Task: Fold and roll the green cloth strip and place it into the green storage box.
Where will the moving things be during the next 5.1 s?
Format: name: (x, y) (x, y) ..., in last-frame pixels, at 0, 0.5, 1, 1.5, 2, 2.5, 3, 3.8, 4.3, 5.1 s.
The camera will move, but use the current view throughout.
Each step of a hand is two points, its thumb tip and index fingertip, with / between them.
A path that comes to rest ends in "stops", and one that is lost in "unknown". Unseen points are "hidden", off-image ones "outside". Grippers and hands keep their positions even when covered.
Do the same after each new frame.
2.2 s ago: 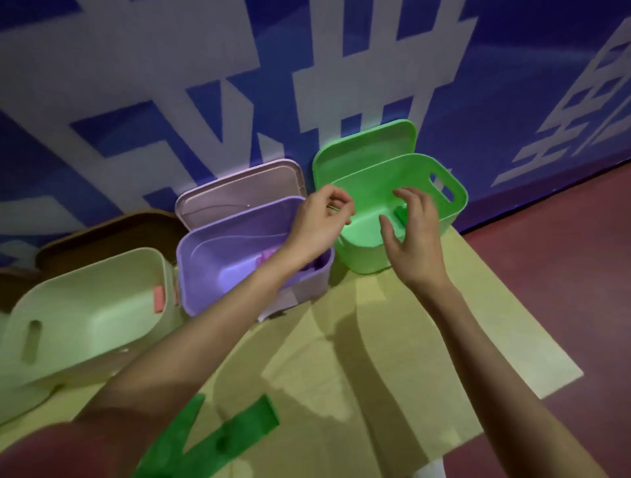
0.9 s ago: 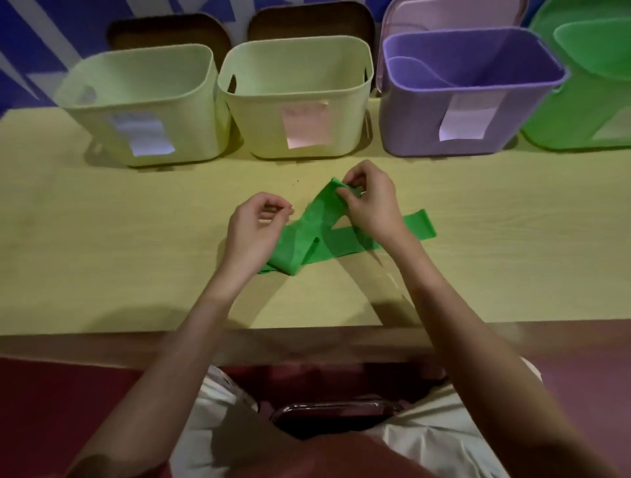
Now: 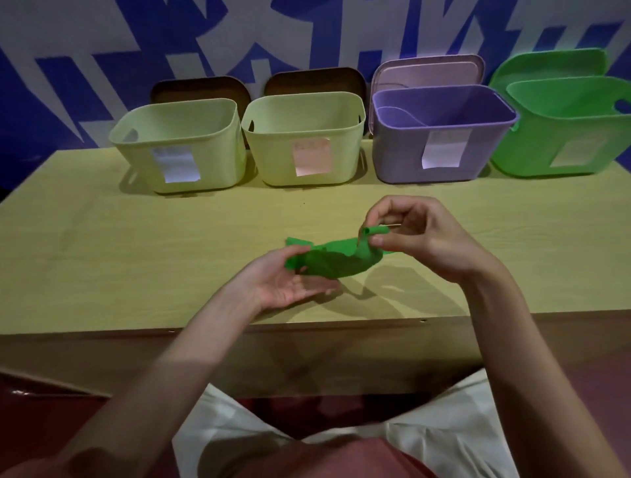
green cloth strip: (333, 259) (376, 240) (459, 211) (454, 239) (452, 240) (453, 242) (454, 243) (453, 241) (454, 240) (451, 236)
left hand: (313, 252)/(320, 261) (332, 216)/(336, 217) (459, 178)/(465, 179) (433, 210)/(430, 199) (460, 299)/(457, 295) (458, 308)/(456, 306) (466, 310)/(463, 308) (461, 322)/(454, 297) (466, 322)/(456, 282) (461, 291)/(454, 283)
right hand: (369, 244)/(365, 231) (430, 248)/(428, 232) (481, 262)/(480, 252) (469, 300)/(465, 289) (478, 308)/(468, 302) (487, 308)/(487, 305) (489, 310)/(488, 310) (490, 322)/(481, 299) (480, 318)/(480, 290) (480, 301)/(471, 281)

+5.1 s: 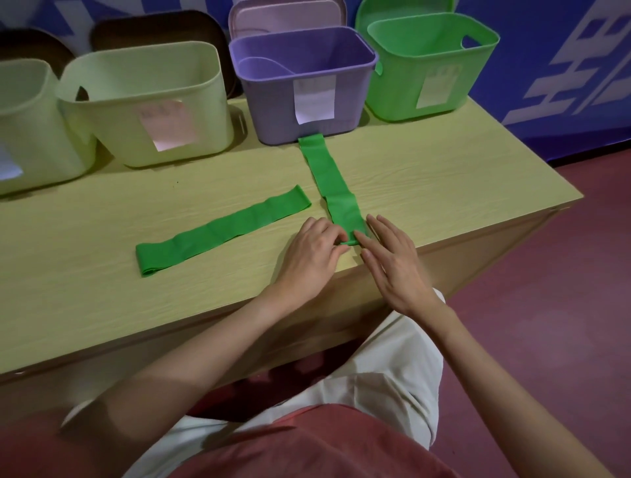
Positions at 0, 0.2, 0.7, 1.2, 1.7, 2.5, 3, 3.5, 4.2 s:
green cloth strip: (334, 191) (333, 190) (316, 231) (295, 221) (262, 227) (253, 272) (241, 263) (235, 259) (230, 262)
left hand: (347, 244)/(341, 238) (344, 238)/(342, 232) (308, 230)/(317, 227) (276, 202)/(278, 196) (224, 132)/(245, 167) (212, 178)/(222, 224) (197, 183)/(214, 216) (194, 177)/(205, 222) (194, 188)/(199, 233)
right hand: (364, 250)/(357, 232) (359, 246)/(356, 234) (330, 234)/(331, 224) (302, 198)/(301, 198) (269, 137)/(267, 156) (256, 174)/(262, 217) (231, 185)/(249, 220) (233, 193)/(234, 204) (221, 207)/(223, 197)

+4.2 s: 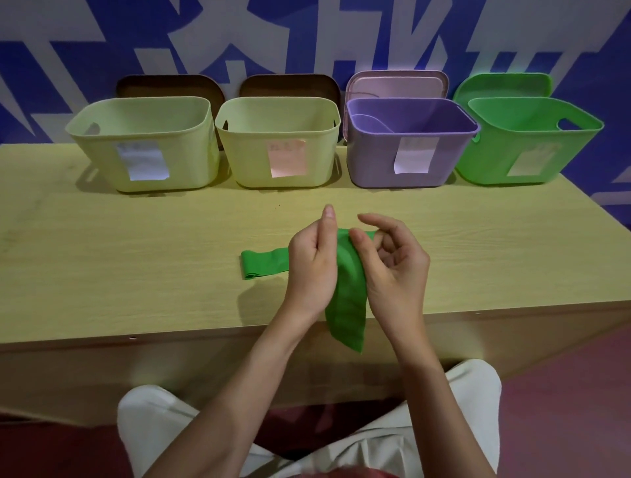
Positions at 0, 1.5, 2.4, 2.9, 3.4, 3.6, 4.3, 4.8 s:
green cloth strip: (349, 279) (357, 276) (357, 285) (357, 282) (367, 279) (372, 285) (368, 278) (374, 284)
left hand: (330, 210)/(332, 248) (340, 218)/(336, 257) (337, 217)/(340, 253) (332, 221)/(334, 262) (347, 217)/(352, 254) (358, 228)/(350, 265) (352, 218)/(353, 262) (352, 227)/(341, 264)
right hand: (353, 230)/(354, 222) (369, 238)/(367, 242) (356, 248)/(362, 242) (364, 244)/(365, 248) (372, 248)/(375, 245) (377, 249)/(378, 257) (374, 252)/(375, 237) (380, 259)/(385, 258)

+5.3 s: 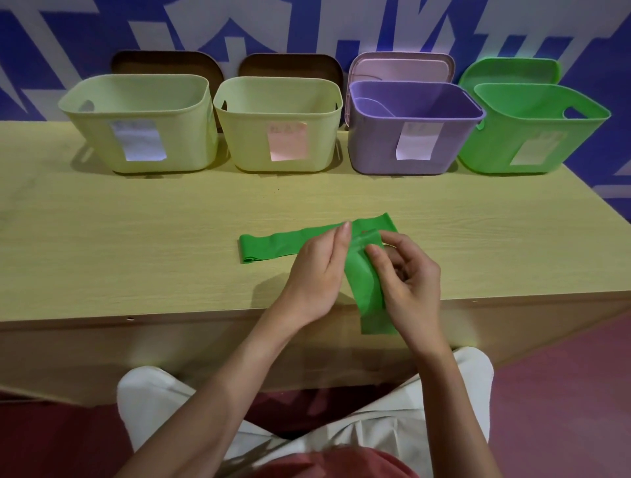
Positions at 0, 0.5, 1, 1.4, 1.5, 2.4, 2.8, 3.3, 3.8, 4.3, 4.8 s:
green cloth strip: (363, 272) (368, 266) (368, 261) (368, 260) (369, 262) (360, 256) (361, 262) (345, 256) (342, 263) (342, 264) (341, 271)
left hand: (349, 222)/(347, 256) (351, 212)/(348, 253) (350, 215)/(348, 255) (345, 211)/(364, 251) (348, 205)/(352, 256) (335, 208)/(354, 246) (346, 218)/(337, 258) (322, 211)/(329, 251) (320, 215)/(321, 263) (317, 217)/(318, 262) (320, 230)/(320, 271)
right hand: (370, 244)/(370, 235) (374, 236)/(378, 236) (374, 238)/(373, 218) (371, 235)/(371, 231) (372, 233)/(372, 233) (361, 227)/(361, 226) (360, 229)/(358, 243) (350, 238)/(345, 207) (344, 242)/(343, 238) (349, 242)/(347, 218) (341, 243)/(340, 250)

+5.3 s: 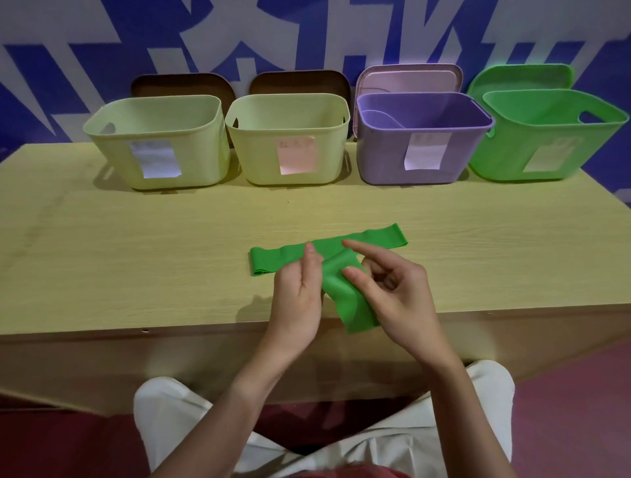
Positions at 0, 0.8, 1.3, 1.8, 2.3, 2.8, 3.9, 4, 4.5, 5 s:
green cloth strip: (343, 283) (343, 280) (351, 291) (352, 281) (356, 283) (350, 271) (350, 258) (345, 247) (336, 201) (362, 136)
left hand: (316, 239)/(327, 283) (317, 245)/(326, 283) (329, 254)/(345, 290) (327, 246)/(342, 285) (338, 247)/(355, 290) (325, 243)/(344, 281) (342, 248)/(328, 280) (335, 236)/(324, 264) (323, 195)/(336, 220) (353, 133)/(367, 154)
right hand: (343, 266)/(341, 242) (347, 264)/(346, 262) (356, 276)/(351, 260) (361, 274)/(359, 247) (363, 272)/(356, 262) (360, 270)/(360, 245) (358, 262)/(359, 255) (353, 253)/(351, 233) (345, 202)/(341, 195) (371, 140)/(362, 129)

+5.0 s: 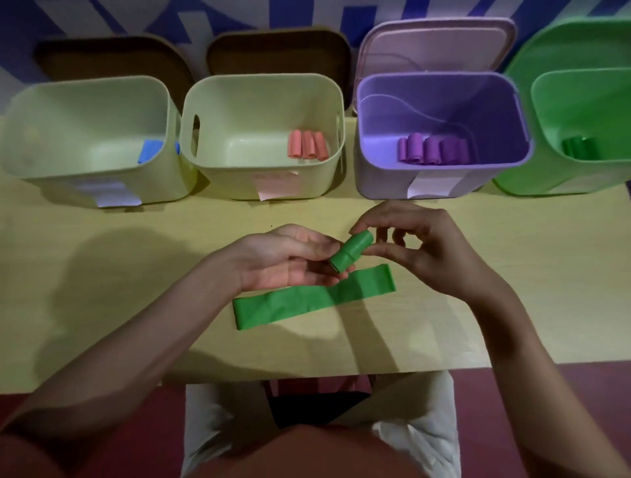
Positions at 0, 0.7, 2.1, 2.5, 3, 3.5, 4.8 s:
green cloth strip: (351, 251) (553, 154) (576, 156) (591, 151) (625, 140) hidden hidden
green cloth strip: (315, 297) (315, 297) (315, 297) (315, 297) (315, 297) (315, 297) (307, 335)
left hand: (340, 251)/(357, 259) (528, 171)/(528, 163) (579, 158)/(561, 155) (615, 76)/(613, 78) (356, 212)/(360, 217) (246, 279)/(232, 284) (232, 351)/(224, 349)
right hand: (363, 252)/(352, 233) outside/(618, 136) outside outside (423, 235)/(424, 211) (388, 269)/(402, 266) (391, 296)/(391, 285)

